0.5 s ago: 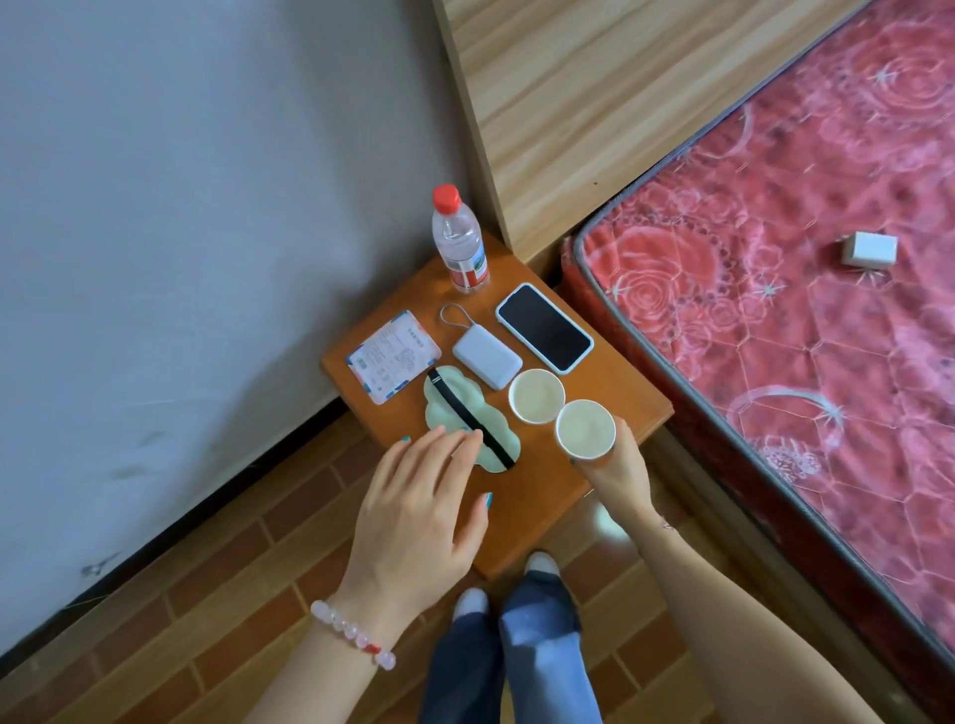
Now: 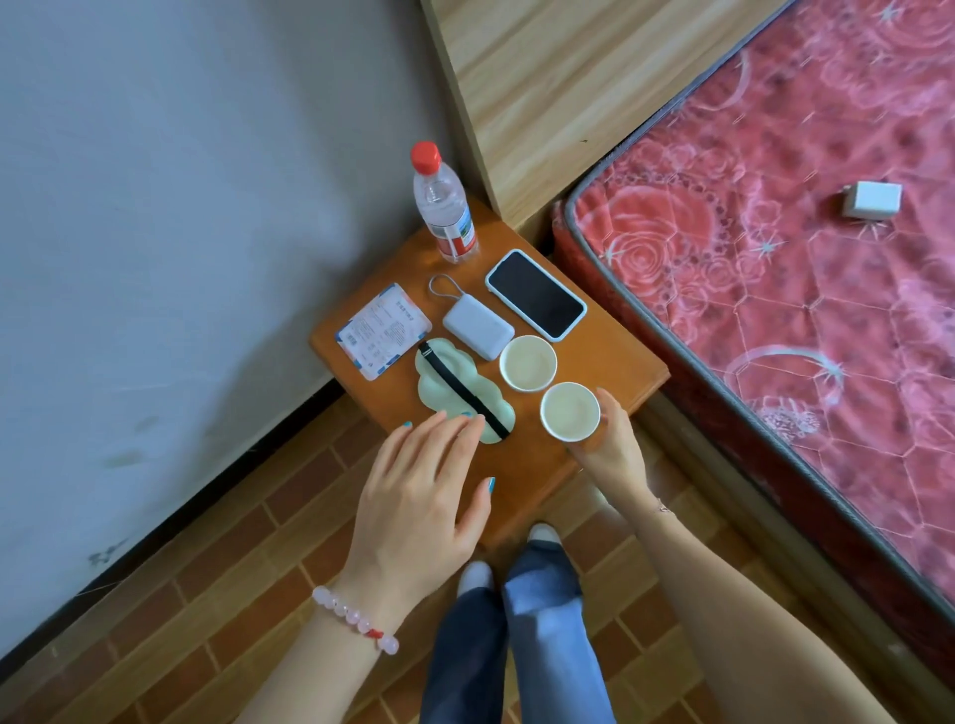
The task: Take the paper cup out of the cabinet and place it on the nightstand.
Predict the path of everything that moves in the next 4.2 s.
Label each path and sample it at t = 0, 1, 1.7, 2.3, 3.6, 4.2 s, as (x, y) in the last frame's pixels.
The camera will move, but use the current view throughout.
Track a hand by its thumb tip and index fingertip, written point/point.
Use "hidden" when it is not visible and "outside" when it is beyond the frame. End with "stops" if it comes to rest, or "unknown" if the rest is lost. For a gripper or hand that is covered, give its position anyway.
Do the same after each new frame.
white paper cup: (570, 413) (564, 433) (564, 433) (564, 433) hidden hidden
left hand: (484, 477)/(476, 424) (399, 598)/(380, 478) outside unknown
right hand: (554, 437)/(585, 390) (671, 648)/(773, 504) unknown

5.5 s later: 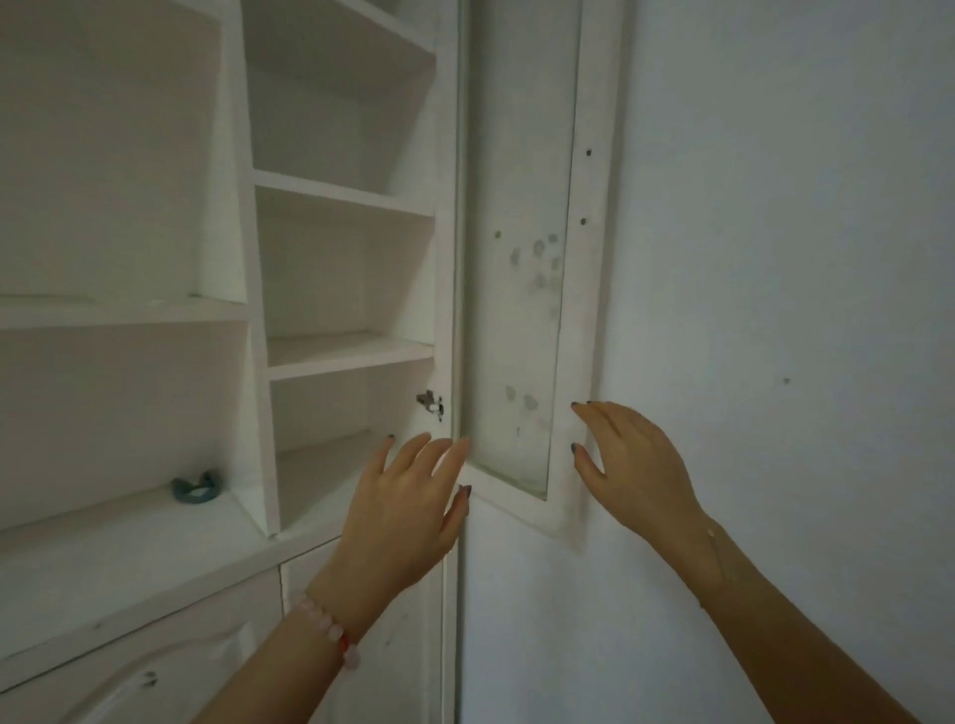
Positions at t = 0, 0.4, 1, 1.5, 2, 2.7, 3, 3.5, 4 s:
white-framed glass cabinet door: (525, 254) (525, 254) (524, 287) (505, 307) (415, 303) (357, 306) (355, 308) (369, 309) (370, 316)
left hand: (461, 486)/(455, 454) (471, 419)/(468, 400) (467, 425)/(459, 408) (418, 443)/(402, 427) (313, 464)/(298, 445) (188, 483)/(183, 460) (189, 485)/(183, 463) (227, 478)/(216, 458) (225, 477)/(211, 461)
right hand: (578, 442)/(581, 413) (573, 381)/(591, 340) (563, 393)/(581, 373) (514, 417)/(538, 380) (367, 434)/(389, 384) (297, 462)/(301, 388) (291, 461)/(291, 387) (295, 454)/(289, 383) (298, 465)/(286, 382)

